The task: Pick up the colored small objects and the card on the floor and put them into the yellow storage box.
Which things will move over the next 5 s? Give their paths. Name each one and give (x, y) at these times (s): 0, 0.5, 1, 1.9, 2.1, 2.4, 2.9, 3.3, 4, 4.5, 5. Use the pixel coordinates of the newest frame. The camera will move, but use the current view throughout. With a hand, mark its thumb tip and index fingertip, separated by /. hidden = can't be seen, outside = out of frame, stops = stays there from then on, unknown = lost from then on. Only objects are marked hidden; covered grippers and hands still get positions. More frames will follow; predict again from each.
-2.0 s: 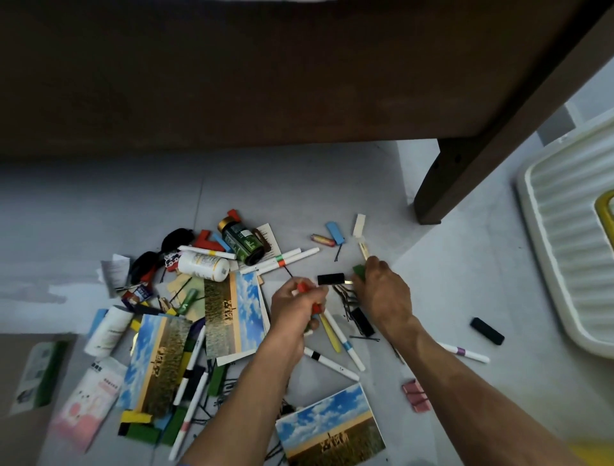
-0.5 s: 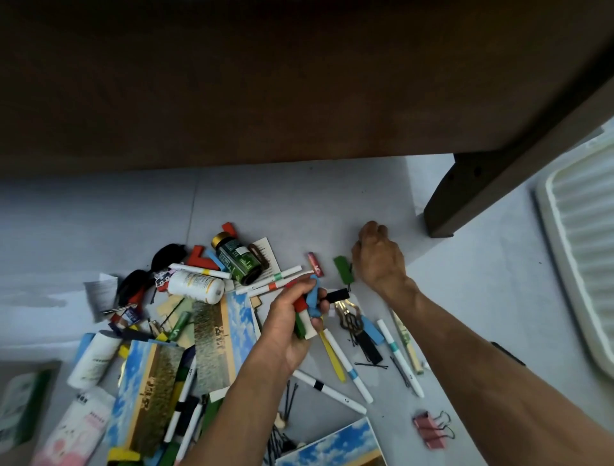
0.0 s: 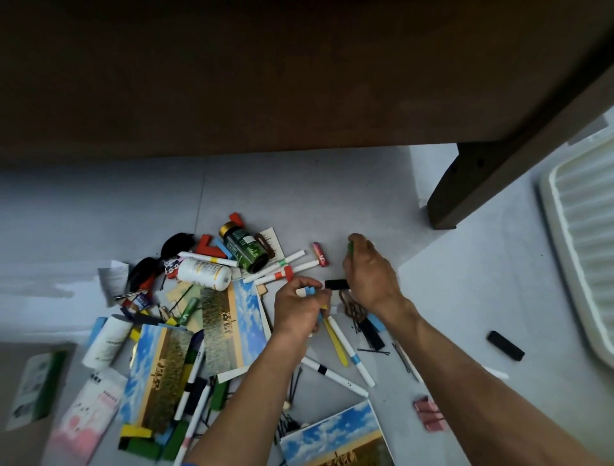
red block: (309, 285) (313, 283) (317, 281) (347, 289) (423, 318) (436, 328) (478, 357) outside hidden hidden hidden
light blue block: (312, 292) hidden hidden (332, 306) (401, 334) (412, 342) (451, 372) outside hidden hidden hidden
green block: (350, 249) (385, 328) (383, 334) (425, 340) (521, 345) (522, 355) (526, 378) outside hidden hidden hidden
black block: (337, 284) (330, 272) (309, 286) (345, 306) (422, 337) (434, 348) (477, 382) hidden hidden hidden hidden
black block: (371, 334) (373, 329) (374, 323) (417, 322) (511, 340) (498, 342) (521, 352) outside hidden hidden hidden
light blue block: (376, 322) (376, 322) (377, 310) (424, 300) (529, 334) (517, 338) (605, 351) hidden hidden hidden hidden
white marker with green band: (275, 266) (275, 266) (275, 266) (275, 266) (275, 266) (275, 266) (275, 266) (275, 266) (275, 266) (275, 266) (294, 277)
white marker with orange band: (287, 272) (287, 272) (287, 272) (287, 272) (287, 272) (287, 272) (287, 272) (287, 272) (287, 272) (287, 272) (303, 283)
gold metal hair clip: (352, 306) (352, 306) (352, 306) (352, 306) (352, 306) (352, 306) (352, 306) (352, 306) (352, 306) (352, 306) (346, 289)
left hand: (328, 294)/(322, 287) (328, 280)/(319, 270) (317, 285)/(304, 281) (354, 294)/(352, 286) (423, 322)/(421, 314) (438, 331)/(432, 319) (484, 359)/(479, 342) outside (611, 432)/outside (316, 272)/(325, 267) (283, 284)/(283, 258)
right hand: (351, 256)/(351, 242) (367, 328)/(373, 327) (374, 326)/(382, 312) (426, 317)/(417, 325) (505, 338)/(508, 345) (508, 348)/(512, 348) (523, 349)/(522, 361) unknown

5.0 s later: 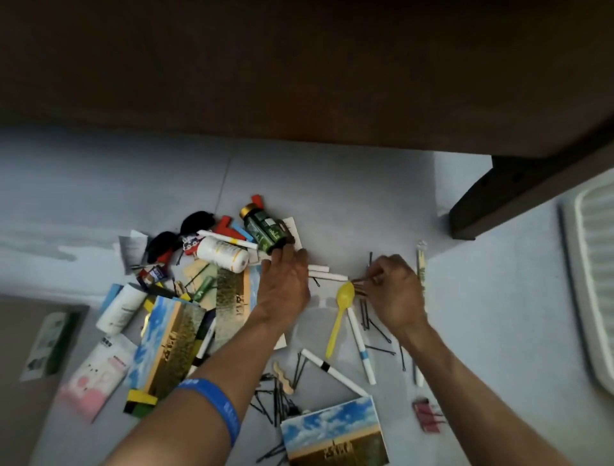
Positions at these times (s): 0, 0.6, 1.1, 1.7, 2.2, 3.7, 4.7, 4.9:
white marker with green band: (309, 268) (341, 349) (345, 359) (343, 336) hidden hidden hidden hidden
white marker with orange band: (318, 275) (332, 357) (328, 361) (327, 335) (346, 346) hidden hidden hidden
white marker with blue band: (362, 348) (357, 329) (456, 371) hidden hidden hidden hidden hidden
white marker with purple band: (469, 380) (469, 380) (457, 375) hidden hidden hidden hidden hidden
white marker with teal band: (419, 375) (419, 375) (419, 375) (410, 336) hidden hidden hidden hidden
white marker with red band: (196, 394) (196, 394) (196, 394) (196, 394) (196, 394) (201, 269) (291, 289) (343, 319)
white marker with yellow band: (228, 239) (228, 239) (228, 239) (228, 239) (228, 239) (228, 239) (282, 296) hidden
bunch of white markers: hidden hidden hidden (401, 330) (348, 344) (317, 350) (352, 365) (371, 352)
left hand: (298, 273)/(300, 248) (316, 374)/(325, 350) (322, 376)/(320, 372) (340, 353)/(350, 353) (353, 380)/(345, 342) (192, 284)/(190, 272) (302, 317)/(306, 327) (362, 348)/(362, 333)
right hand: (372, 284)/(368, 280) (353, 343)/(364, 350) (458, 395)/(466, 386) (396, 341)/(407, 346) (353, 340)/(324, 336) (293, 348)/(297, 346) (331, 345)/(326, 347) (355, 342)/(330, 342)

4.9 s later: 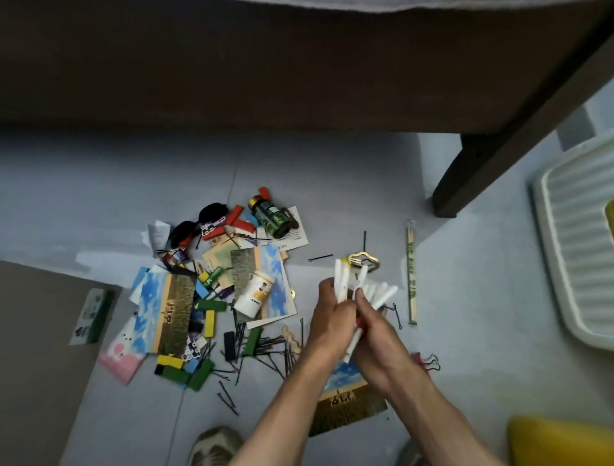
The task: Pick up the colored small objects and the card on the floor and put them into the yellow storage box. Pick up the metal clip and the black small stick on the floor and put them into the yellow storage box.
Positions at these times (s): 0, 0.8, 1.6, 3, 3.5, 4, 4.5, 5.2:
bunch of white markers: (365, 304) (407, 276) (395, 312) hidden hidden outside hidden hidden
yellow plastic spoon: (338, 276) (338, 276) (375, 279) outside outside outside outside hidden
wrapped chopsticks: (412, 273) (407, 252) (385, 278) outside outside outside outside hidden
sky and field postcard: (345, 398) (345, 398) (345, 398) (345, 398) (347, 364) outside hidden hidden
pink binder clip: (423, 363) (423, 363) (423, 363) (423, 363) (404, 371) outside hidden hidden
left hand: (357, 299)/(357, 290) (341, 317)/(341, 301) (381, 316)/(388, 307) (357, 363)/(352, 340) (339, 346)/(341, 347) outside (531, 422)/(528, 394) (327, 259)/(325, 246)
right hand: (351, 295)/(331, 299) (400, 289)/(411, 290) (375, 305)/(376, 301) (440, 364)/(439, 347) (401, 368)/(408, 365) outside outside (386, 335)/(382, 328)

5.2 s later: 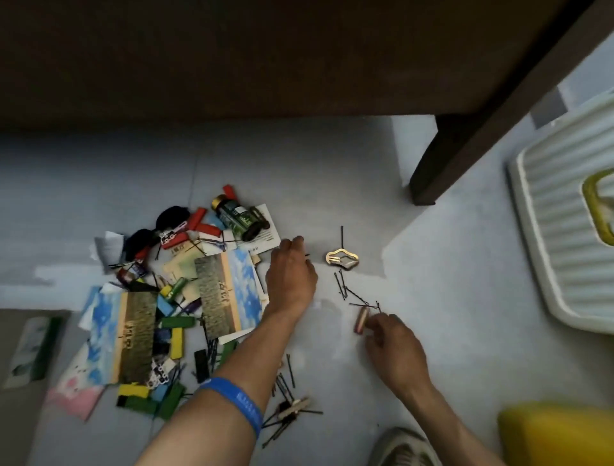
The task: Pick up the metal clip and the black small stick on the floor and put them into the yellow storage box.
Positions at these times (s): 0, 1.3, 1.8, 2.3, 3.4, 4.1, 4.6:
gold metal hair clip: (342, 258) (387, 302) (392, 301) (398, 300) (401, 311) stops
small bunch of black hairpins: (350, 292) (350, 292) (350, 292) (328, 323) (315, 299) (290, 297) hidden
black hairpin: (342, 236) (342, 236) (342, 236) (342, 236) (342, 236) (282, 286) hidden
left hand: (303, 260)/(300, 246) (331, 284)/(333, 280) (334, 295)/(335, 292) (331, 307)/(342, 301) (300, 269)/(322, 269) (274, 268)/(297, 269) (201, 313)/(204, 327)
right hand: (370, 337)/(367, 329) (384, 319)/(379, 306) (396, 304)/(400, 316) (379, 319)/(385, 326) (323, 278)/(325, 287) (280, 287)/(282, 297) (310, 315)/(306, 318)

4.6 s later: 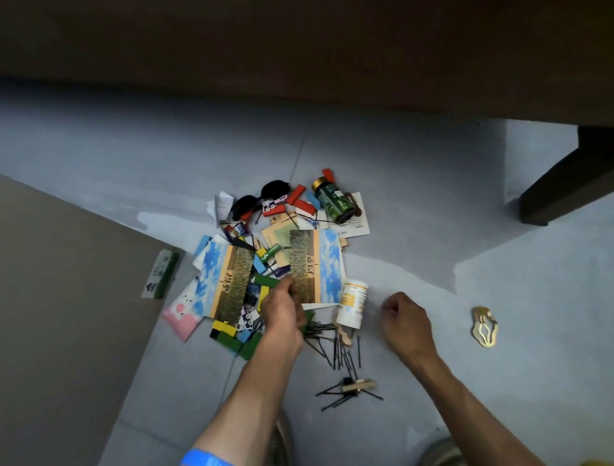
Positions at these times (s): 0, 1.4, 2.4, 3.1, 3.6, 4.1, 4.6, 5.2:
gold metal hair clip: hidden (334, 276) (334, 276) (334, 276) (334, 276) (328, 299) (350, 319) (336, 333)
black block: (281, 324) (281, 324) (281, 324) (288, 324) (292, 325) (297, 327) (276, 321) (276, 321)
cartoon figure hair clip: (358, 386) hidden (361, 398) (361, 358) (361, 336) stops

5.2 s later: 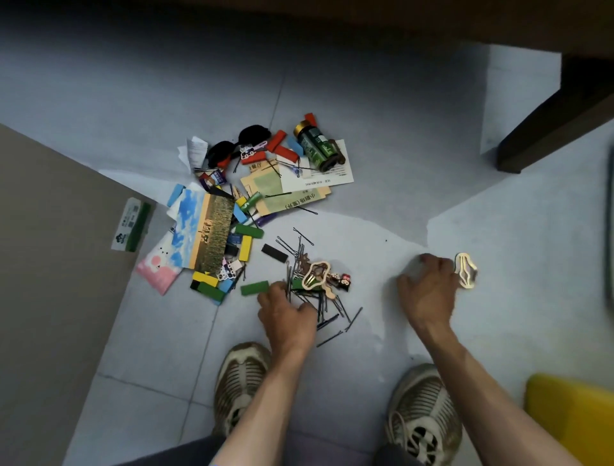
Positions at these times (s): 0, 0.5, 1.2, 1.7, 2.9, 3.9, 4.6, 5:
gold metal hair clip: (465, 270) (404, 277) (339, 314) (340, 318) hidden hidden hidden hidden
gold metal hair clip: (316, 275) (316, 275) (330, 257) hidden (264, 268) (274, 259) (287, 265) (285, 262)
green block: (302, 283) (302, 283) (340, 266) (326, 271) hidden (290, 261) hidden hidden
green block: (254, 288) (267, 285) (299, 278) hidden (244, 275) hidden (257, 266) (245, 265)
beige wavy hair clip: (327, 290) (327, 290) hidden hidden (316, 286) (311, 277) (277, 289) hidden
cartoon figure hair clip: (339, 281) (339, 281) hidden hidden hidden (308, 255) hidden hidden
brown star hair clip: (304, 263) (304, 263) (304, 263) (304, 263) (304, 263) (304, 263) (319, 252) (326, 247)
left hand: (308, 302)/(292, 281) (314, 293)/(302, 272) (301, 281)/(297, 272) (318, 245)/(341, 259) (269, 262)/(253, 266) (300, 243)/(327, 253) (277, 263)/(287, 260) (277, 257)/(267, 261)
right hand: (398, 280)/(412, 264) (401, 278)/(406, 271) (336, 268)/(334, 253) (332, 279)/(322, 273) (321, 283)/(325, 274) (312, 267)/(314, 261) (334, 257)/(332, 251) (326, 252)/(329, 250)

